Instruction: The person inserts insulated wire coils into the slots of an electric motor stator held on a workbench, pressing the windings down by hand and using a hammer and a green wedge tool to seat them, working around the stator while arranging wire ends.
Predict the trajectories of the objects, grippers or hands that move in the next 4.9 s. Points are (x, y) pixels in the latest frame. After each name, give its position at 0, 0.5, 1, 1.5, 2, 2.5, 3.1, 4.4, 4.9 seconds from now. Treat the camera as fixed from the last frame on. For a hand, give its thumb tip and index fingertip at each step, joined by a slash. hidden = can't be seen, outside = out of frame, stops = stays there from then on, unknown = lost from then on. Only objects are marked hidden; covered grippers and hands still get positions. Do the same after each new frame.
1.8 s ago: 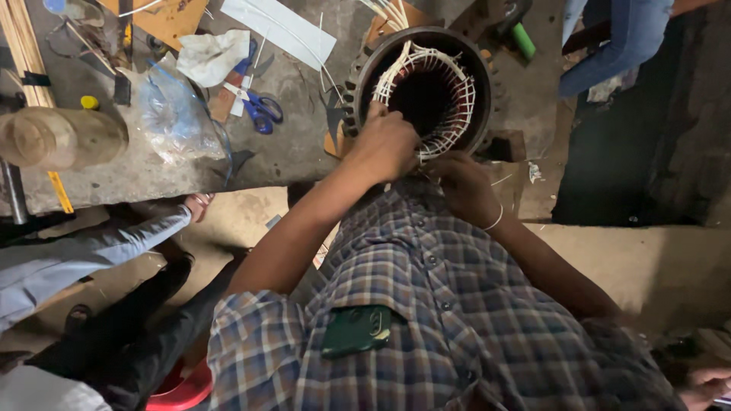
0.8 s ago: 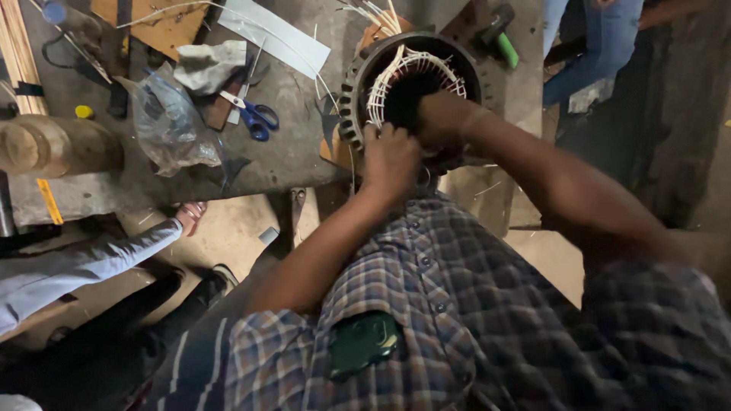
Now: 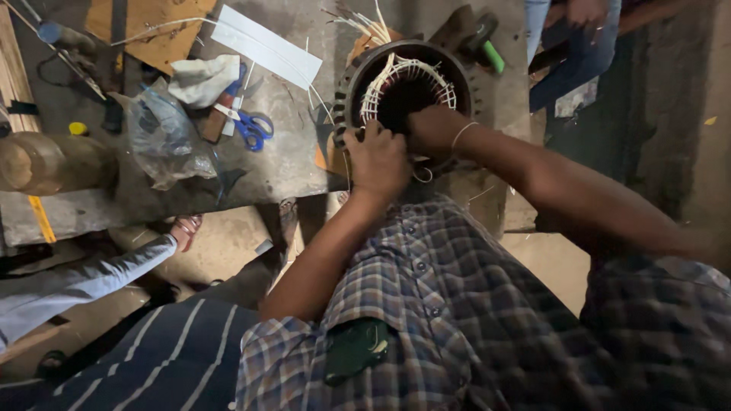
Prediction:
black mallet with green handle: (485, 43) (485, 43) (485, 43) (485, 43) (485, 43) (497, 30) (472, 185) (475, 172) (467, 111)
white lacing string: (421, 172) (425, 167) (427, 165) (433, 144) (414, 147) (418, 150) (410, 151) (424, 148) (426, 177)
left hand: (404, 153)/(399, 150) (414, 158)/(403, 151) (411, 162)/(401, 153) (406, 147)/(407, 144) (407, 130)/(405, 133) (412, 129)/(409, 134) (400, 131)/(399, 133) (413, 128)/(409, 129) (437, 210)/(433, 192)
right hand: (413, 150)/(425, 138) (431, 172)/(430, 167) (442, 151)/(440, 158) (443, 144)/(437, 136) (556, 28)/(554, 2) (501, 14)/(492, 14) (458, 202)/(452, 196) (470, 182)/(472, 157) (482, 140)/(483, 121)

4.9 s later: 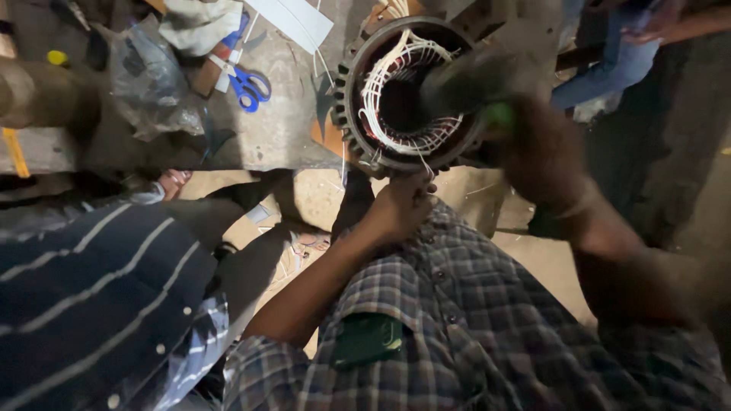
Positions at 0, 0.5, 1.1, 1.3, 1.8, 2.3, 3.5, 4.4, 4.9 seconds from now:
black mallet with green handle: (482, 97) (574, 77) (436, 61) (425, 100) (428, 99) (524, 224) (462, 54) stops
left hand: (429, 202)/(430, 182) (414, 210)/(432, 186) (408, 210)/(431, 193) (409, 208)/(434, 189) (410, 208)/(432, 194) (404, 209)/(431, 189) (420, 208)/(418, 173) (407, 140)/(408, 143) (410, 153)/(408, 147)
right hand: (493, 133)/(499, 112) (477, 133)/(496, 107) (440, 117)/(463, 103) (435, 133)/(452, 113) (442, 133)/(468, 123) (476, 184)/(494, 170) (463, 102)/(484, 54) (443, 183)/(436, 182) (446, 187)/(433, 180)

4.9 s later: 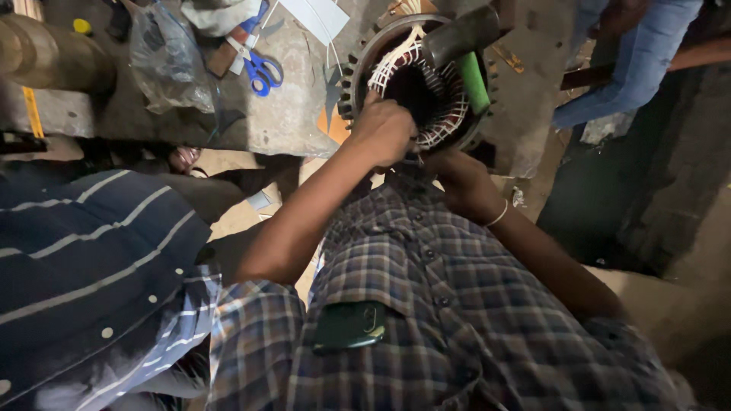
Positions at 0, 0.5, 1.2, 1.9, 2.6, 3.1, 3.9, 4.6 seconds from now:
black mallet with green handle: (465, 53) (465, 53) (465, 53) (465, 53) (465, 53) (471, 43) (454, 182) (445, 158)
white lacing string: (419, 158) (423, 163) (426, 164) (429, 166) (450, 143) (427, 123) (435, 123) (434, 118)
left hand: (410, 144)/(409, 140) (410, 140)/(406, 146) (416, 145)/(406, 142) (418, 142)/(409, 142) (429, 145)/(436, 138) (409, 112)/(404, 107) (418, 99)/(415, 97) (419, 102)/(417, 102)
right hand: (441, 180)/(428, 171) (446, 184)/(442, 170) (426, 127)/(432, 118) (427, 140)/(441, 131) (461, 143)/(453, 139) (470, 69)/(492, 35) (437, 191)/(438, 172) (442, 175)/(455, 166)

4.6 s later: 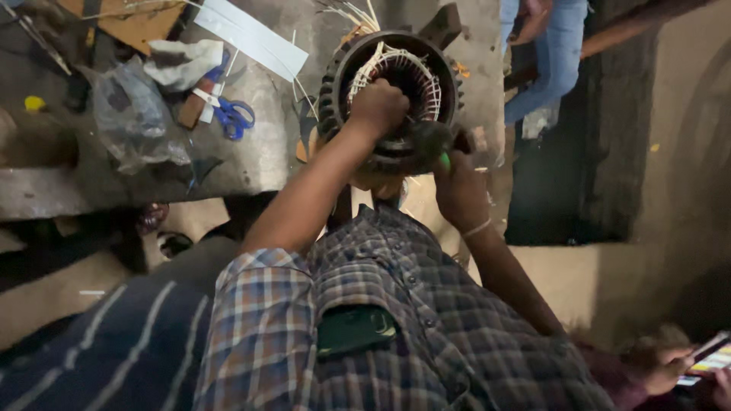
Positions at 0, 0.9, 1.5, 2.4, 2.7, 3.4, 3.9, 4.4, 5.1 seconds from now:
black mallet with green handle: (435, 148) (435, 113) (500, 43) (399, 102) (417, 97) (419, 40) stops
white lacing string: (411, 120) (421, 159) (423, 161) (420, 162) (421, 158) (417, 158) (424, 159) (428, 157) (439, 175)
left hand: (395, 107)/(392, 109) (424, 185)/(428, 183) (417, 191)/(428, 183) (412, 191)/(421, 185) (420, 187)/(425, 179) (421, 188)/(416, 168) (450, 200)/(454, 187) (405, 146)/(399, 149) (404, 142)/(399, 141)
right hand: (436, 166)/(444, 155) (449, 127)/(447, 100) (465, 103)/(464, 79) (417, 120)/(413, 90) (439, 126)/(441, 100) (429, 73)/(441, 40) (432, 156)/(420, 141) (449, 151)/(442, 154) (448, 176)/(442, 172)

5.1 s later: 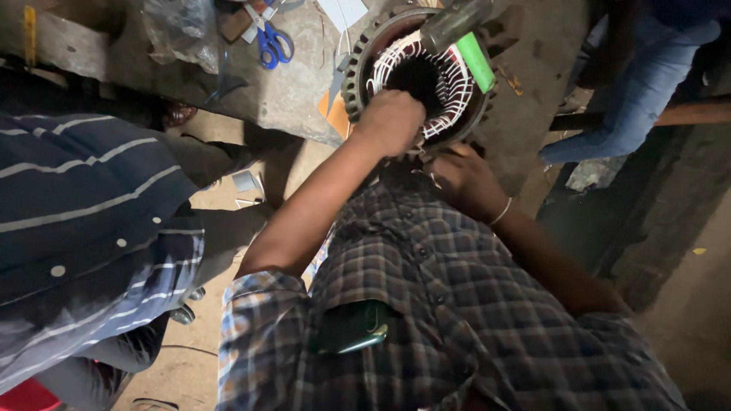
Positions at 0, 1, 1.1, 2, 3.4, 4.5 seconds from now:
white lacing string: (429, 175) (423, 155) (423, 155) (431, 137) (439, 143) (434, 150)
left hand: (412, 131)/(408, 128) (415, 136)/(406, 130) (417, 136)/(406, 129) (408, 122)/(406, 125) (417, 136)/(405, 127) (424, 119)/(429, 119)
right hand: (435, 178)/(429, 172) (431, 124)/(431, 116) (428, 129)/(430, 117) (440, 138)/(441, 133) (456, 129)/(456, 144) (452, 171)/(446, 165)

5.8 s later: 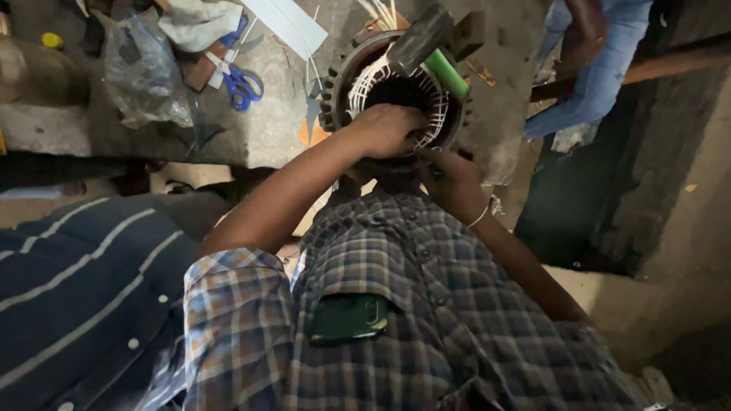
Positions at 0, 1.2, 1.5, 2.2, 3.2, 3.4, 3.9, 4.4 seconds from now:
black mallet with green handle: (431, 53) (419, 62) (419, 64) (474, 130) (468, 171) (442, 146) (505, 119) (447, 110)
white lacing string: (419, 152) hidden hidden (409, 122) (410, 120) (409, 119) (422, 139) (435, 158)
left hand: (412, 142)/(420, 129) (445, 124)/(469, 100) (389, 129)/(384, 125) (389, 100)/(382, 102) (406, 105)/(395, 99) (403, 101)/(393, 98) (421, 148)/(408, 142) (437, 196)/(439, 192)
right hand: (420, 168)/(422, 150) (419, 142)/(428, 122) (447, 106)/(454, 92) (472, 149)/(470, 132) (456, 177)/(449, 155) (440, 171)/(437, 157) (483, 159)/(487, 145) (444, 137)/(449, 115)

